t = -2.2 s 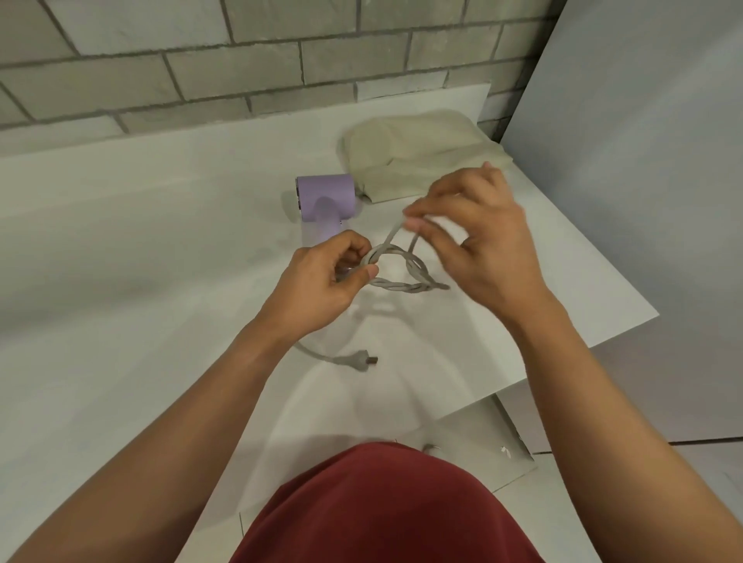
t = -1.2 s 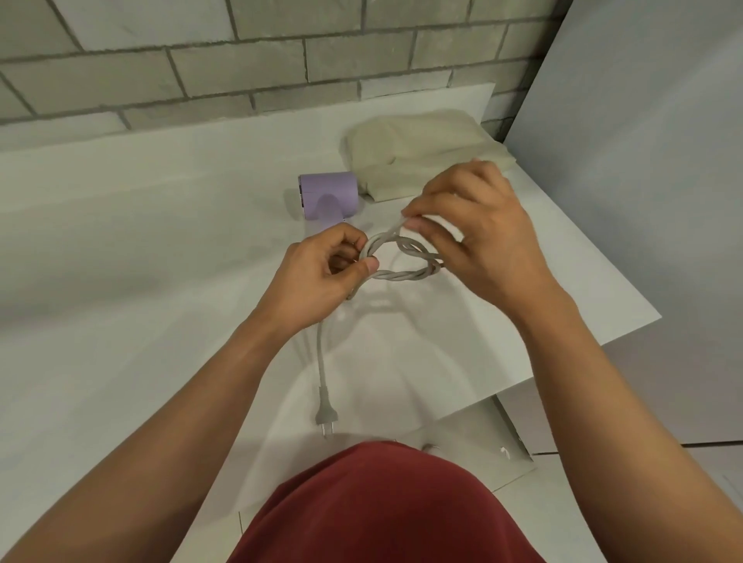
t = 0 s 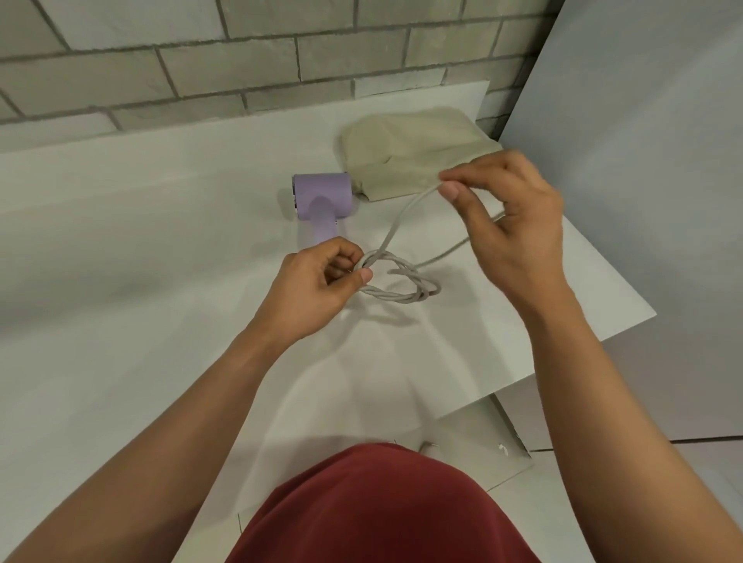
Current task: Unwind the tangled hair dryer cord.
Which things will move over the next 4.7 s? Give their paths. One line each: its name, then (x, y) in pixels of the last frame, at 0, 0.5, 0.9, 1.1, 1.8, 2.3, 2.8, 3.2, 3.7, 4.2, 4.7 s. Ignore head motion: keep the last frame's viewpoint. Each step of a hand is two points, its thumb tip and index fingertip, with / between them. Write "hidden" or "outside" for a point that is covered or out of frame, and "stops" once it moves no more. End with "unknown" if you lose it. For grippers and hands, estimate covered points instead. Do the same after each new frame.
grey hair dryer cord: (397, 274) (390, 286) (399, 262) (397, 260) (399, 261) (415, 255) (397, 276) (387, 286) (414, 291) (397, 299) (398, 308)
left hand: (369, 271)/(362, 267) (371, 272)/(365, 267) (372, 260)/(365, 256) (366, 256)/(360, 253) (376, 260)/(368, 257) (374, 252)/(373, 256) (372, 269)/(378, 255) (366, 274)/(378, 264) (382, 282)/(390, 267) (361, 281)/(379, 263) (361, 291)/(373, 265)
right hand: (451, 182)/(446, 177) (391, 257)/(377, 245) (417, 211)/(411, 211) (426, 210)/(417, 197) (413, 231)/(411, 233) (498, 169)/(493, 177) (497, 233)/(491, 240) (491, 252)/(493, 256) (412, 274)/(388, 251) (408, 274)/(387, 265) (409, 281)/(394, 282)

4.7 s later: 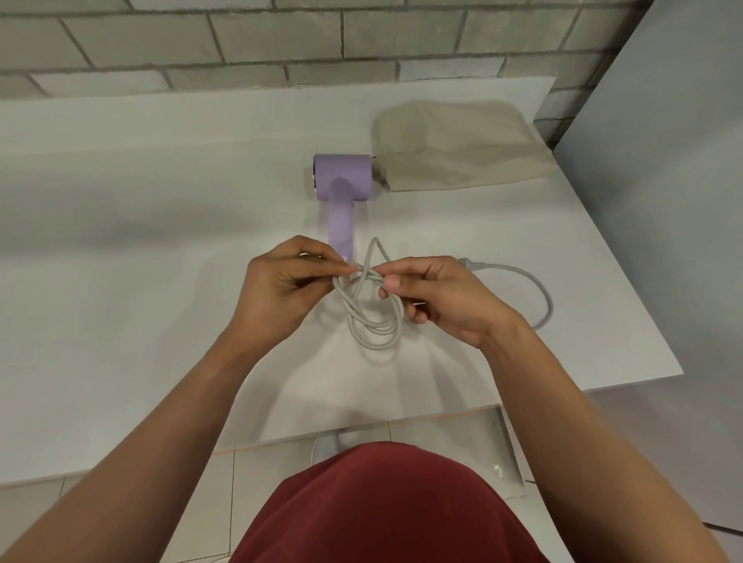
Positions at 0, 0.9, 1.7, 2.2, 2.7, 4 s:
grey hair dryer cord: (369, 302) (345, 282) (396, 273) (404, 251) (402, 251) (417, 248)
purple hair dryer: (341, 192) (341, 192) (348, 188) (353, 175) (393, 169) (393, 169)
left hand: (335, 277)/(349, 254) (337, 281)/(348, 275) (396, 249)/(398, 260) (394, 184)/(396, 198) (405, 230)/(407, 211) (401, 167)/(384, 176)
right hand: (387, 278)/(373, 275) (362, 287)/(377, 273) (412, 270)/(404, 257) (420, 251)/(412, 238) (414, 244)/(403, 238) (433, 230)/(422, 231)

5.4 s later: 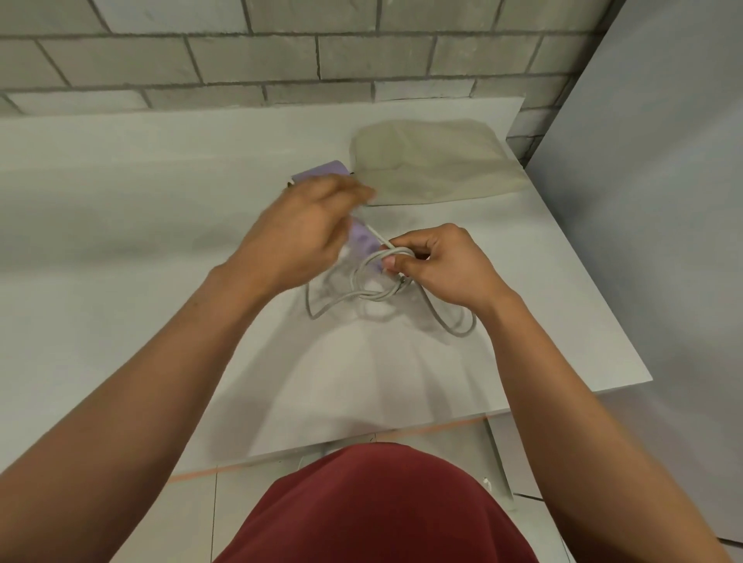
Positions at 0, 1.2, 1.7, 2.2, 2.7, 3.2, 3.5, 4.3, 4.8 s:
left hand: (342, 218)/(362, 192) (331, 179)/(338, 186) (366, 221)/(367, 220) (310, 188)/(316, 173) (374, 235)/(365, 236) (314, 197)/(318, 179) (375, 238)/(391, 231) (305, 202)/(321, 199) (289, 260)/(304, 264)
right hand: (391, 260)/(382, 260) (388, 256)/(376, 247) (397, 244)/(384, 233) (400, 242)/(383, 240) (399, 247)/(384, 245) (399, 244)/(385, 245) (398, 245)/(384, 245) (410, 240)/(396, 239) (408, 242)/(400, 227)

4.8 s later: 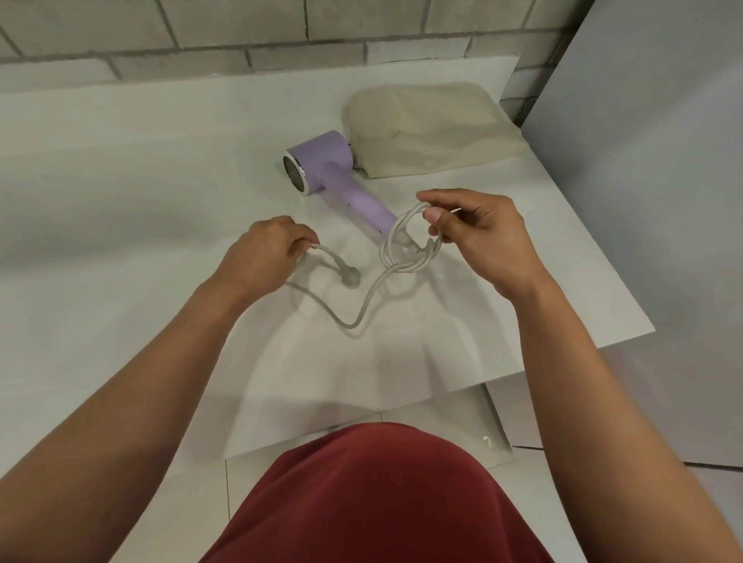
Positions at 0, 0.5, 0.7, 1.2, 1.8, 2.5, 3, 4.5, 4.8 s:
grey hair dryer cord: (402, 253) (394, 262) (392, 265) (394, 271) (369, 245) (371, 244) (370, 245) (374, 246) (377, 248)
left hand: (301, 240)/(315, 244) (337, 217)/(339, 202) (378, 314)/(375, 258) (372, 271)/(386, 270) (380, 243)/(379, 215) (369, 231)/(360, 207) (340, 234)/(356, 239) (375, 245)/(352, 219) (371, 235)/(340, 204)
right hand: (431, 213)/(420, 198) (419, 225)/(417, 217) (409, 225)/(406, 219) (418, 238)/(409, 234) (396, 241)/(390, 231) (389, 232)/(393, 208) (395, 235)/(388, 219) (383, 240)/(383, 215) (389, 225)/(393, 209)

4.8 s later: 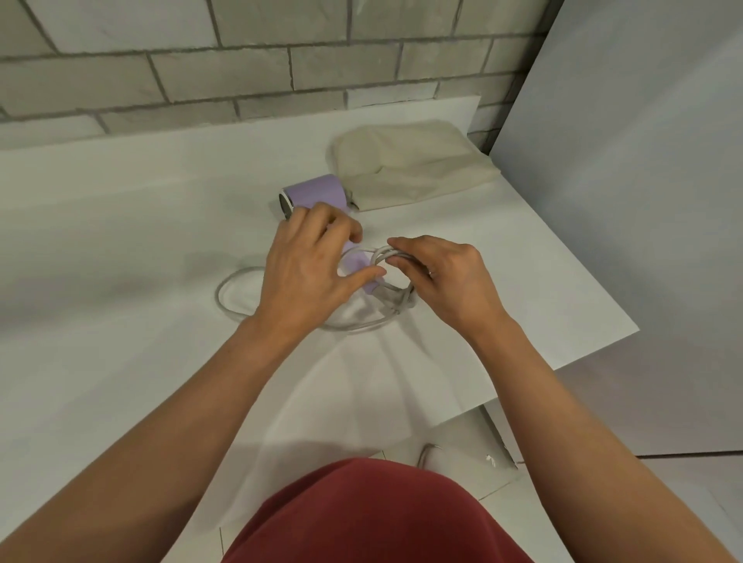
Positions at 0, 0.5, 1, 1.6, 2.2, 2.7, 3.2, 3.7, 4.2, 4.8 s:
grey hair dryer cord: (388, 276) (386, 292) (390, 287) (376, 281) (377, 277) (378, 276) (381, 275) (372, 287) (366, 287) (357, 280)
left hand: (383, 265)/(349, 238) (368, 256)/(379, 287) (387, 272)/(370, 268) (368, 269)/(352, 267) (375, 263)/(372, 264) (370, 260)/(351, 284) (374, 264)/(354, 283) (374, 272)/(359, 284) (356, 265)/(333, 283) (348, 259)/(350, 266)
right hand: (397, 254)/(397, 239) (401, 268)/(392, 242) (418, 257)/(407, 254) (409, 244)/(409, 242) (400, 261)/(392, 234) (426, 233)/(421, 228) (452, 242)/(445, 202) (394, 258)/(392, 249) (460, 201)/(458, 196) (427, 240)/(409, 203)

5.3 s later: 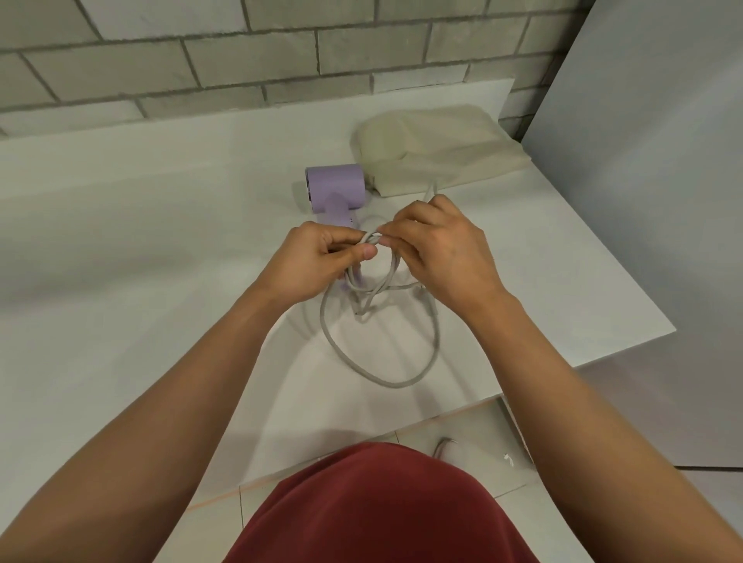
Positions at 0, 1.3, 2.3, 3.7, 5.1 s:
grey hair dryer cord: (374, 269) (378, 268) (382, 270) (388, 249) (377, 265)
left hand: (372, 247)/(378, 244) (375, 249)/(381, 243) (385, 256)/(385, 256) (377, 250)/(382, 239) (371, 266)/(376, 257)
right hand: (384, 233)/(384, 230) (398, 231)/(400, 223) (392, 240)/(392, 230) (422, 185)/(420, 183) (422, 200)/(421, 197)

